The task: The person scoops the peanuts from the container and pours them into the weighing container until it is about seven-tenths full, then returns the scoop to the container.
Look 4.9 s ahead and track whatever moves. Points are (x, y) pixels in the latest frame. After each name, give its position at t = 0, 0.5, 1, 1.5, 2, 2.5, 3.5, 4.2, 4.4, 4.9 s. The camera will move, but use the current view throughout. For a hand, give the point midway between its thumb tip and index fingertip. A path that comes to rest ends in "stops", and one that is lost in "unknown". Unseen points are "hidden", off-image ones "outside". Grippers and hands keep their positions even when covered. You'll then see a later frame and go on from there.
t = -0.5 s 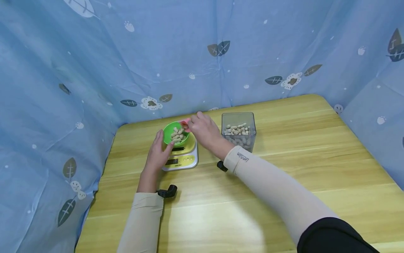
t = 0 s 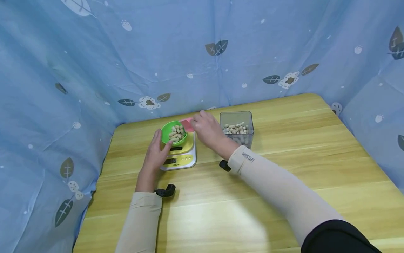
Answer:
pink plastic scoop: (189, 125) (202, 119) (233, 114) (241, 119) (239, 123) (236, 129) stops
left hand: (163, 134) (166, 129) (189, 121) (219, 122) (223, 123) stops
right hand: (193, 123) (206, 118) (239, 114) (246, 116) (244, 120) (240, 129) (239, 131) (242, 130) (240, 131) (239, 126)

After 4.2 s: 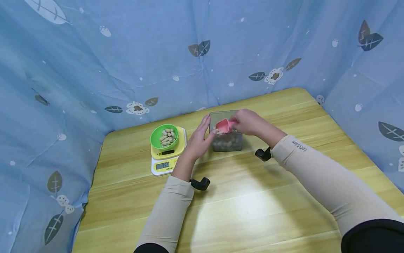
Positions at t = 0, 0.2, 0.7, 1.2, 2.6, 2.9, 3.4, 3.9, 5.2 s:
pink plastic scoop: (224, 126) (224, 128) (224, 125) (225, 121) (226, 116) (215, 112) (186, 116) (171, 127) (173, 128)
scoopful of peanuts: hidden hidden (217, 127) (216, 122) (218, 116) (207, 113) (178, 118) (164, 130) (163, 138)
right hand: (230, 128) (229, 130) (228, 125) (230, 120) (234, 114) (222, 111) (192, 115) (175, 126) (177, 127)

